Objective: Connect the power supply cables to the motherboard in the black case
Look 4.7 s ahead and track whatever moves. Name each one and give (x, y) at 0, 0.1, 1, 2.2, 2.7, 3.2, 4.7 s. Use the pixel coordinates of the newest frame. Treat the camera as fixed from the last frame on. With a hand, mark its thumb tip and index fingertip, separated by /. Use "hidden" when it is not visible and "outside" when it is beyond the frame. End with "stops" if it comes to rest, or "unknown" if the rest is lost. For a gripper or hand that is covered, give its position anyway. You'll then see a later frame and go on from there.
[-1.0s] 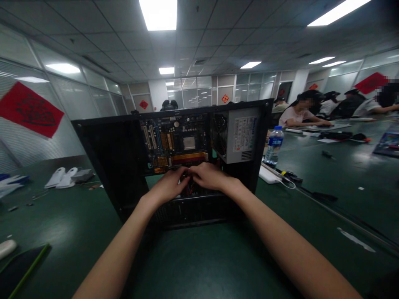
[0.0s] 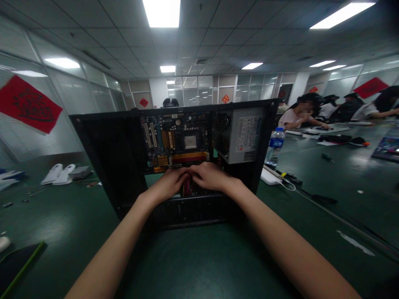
multicolored power supply cable bundle: (188, 183) (188, 183) (190, 185) (197, 184) (190, 179) (187, 165) (190, 181)
left hand: (189, 175)/(195, 175) (188, 177)/(196, 175) (189, 183)/(195, 183) (189, 184)/(195, 188) (187, 170)/(189, 174) (171, 154)/(172, 146) (185, 174)/(180, 187)
right hand: (193, 176)/(190, 175) (193, 177)/(191, 176) (193, 185)/(191, 184) (208, 194)/(202, 190) (197, 167)/(190, 166) (201, 161)/(192, 158) (198, 174)/(195, 172)

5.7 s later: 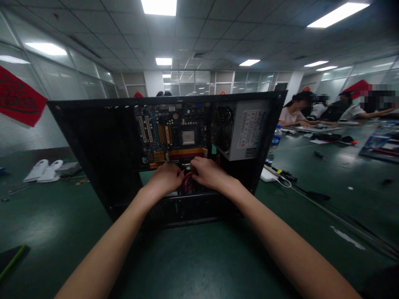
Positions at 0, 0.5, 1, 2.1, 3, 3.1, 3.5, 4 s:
left hand: (184, 172)/(180, 181) (183, 171)/(180, 177) (185, 170)/(182, 177) (189, 178)/(184, 186) (190, 177)/(185, 180) (189, 176)/(185, 174) (190, 175)/(190, 171) (189, 176)/(187, 173)
right hand: (194, 173)/(193, 172) (194, 174)/(192, 172) (193, 172)/(192, 168) (198, 170)/(194, 169) (197, 168)/(198, 172) (197, 168)/(198, 171) (198, 167)/(198, 171) (199, 165)/(199, 168)

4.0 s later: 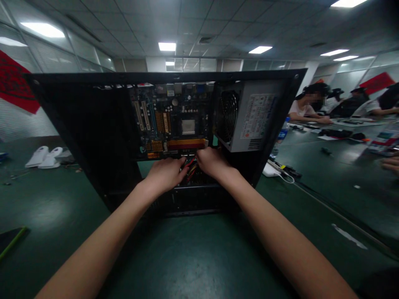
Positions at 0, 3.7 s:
black computer case: (173, 145) (87, 170)
right hand: (198, 157)/(198, 160) (147, 216)/(154, 183)

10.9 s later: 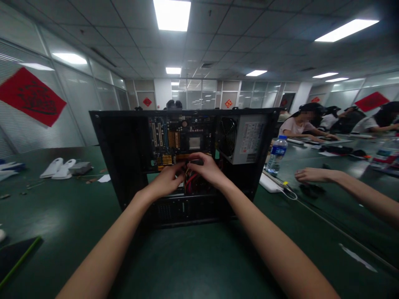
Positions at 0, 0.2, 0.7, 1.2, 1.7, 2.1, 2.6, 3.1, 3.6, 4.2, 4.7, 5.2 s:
multicolored power supply cable bundle: (190, 178) (191, 181) (191, 182) (191, 182) (195, 181) (195, 179) (195, 179) (199, 176) (200, 176) (198, 178) stops
left hand: (185, 173)/(191, 165) (188, 171)/(192, 174) (191, 180)/(185, 191) (190, 174)/(188, 187) (189, 172)/(187, 181) (190, 175)/(189, 182) (190, 171)/(188, 177) (191, 172)/(189, 174) (200, 168)/(197, 182) (197, 172)/(191, 182) (196, 172)/(187, 177) (195, 173)/(186, 175)
right hand: (187, 164)/(188, 159) (188, 166)/(188, 161) (188, 165)/(185, 163) (194, 167)/(190, 164) (200, 172)/(192, 170) (200, 171)/(193, 170) (201, 171)/(194, 170) (201, 169)/(194, 168) (206, 161)/(199, 159) (200, 174)/(197, 171) stops

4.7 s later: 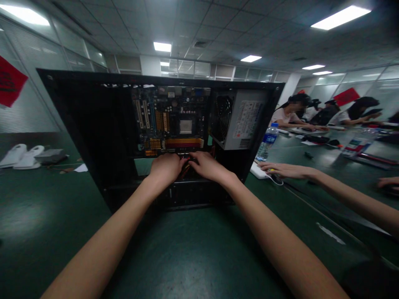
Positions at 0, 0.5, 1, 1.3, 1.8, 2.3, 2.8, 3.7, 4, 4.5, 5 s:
left hand: (186, 160)/(176, 165) (185, 161)/(175, 164) (186, 162)/(176, 164) (185, 161)/(177, 165) (186, 162)/(178, 165) (184, 164)/(177, 166) (183, 164)/(178, 167) (183, 163)/(182, 162) (183, 162)/(184, 162) (182, 159)/(180, 165) (184, 161)/(182, 165)
right hand: (189, 162)/(186, 159) (189, 164)/(187, 157) (193, 159)/(190, 161) (194, 160)/(192, 161) (194, 157)/(194, 159) (186, 154)/(185, 155) (186, 154)/(183, 156) (184, 155)/(180, 158) (186, 155)/(180, 160) (189, 175)/(188, 176) (184, 166)/(184, 167)

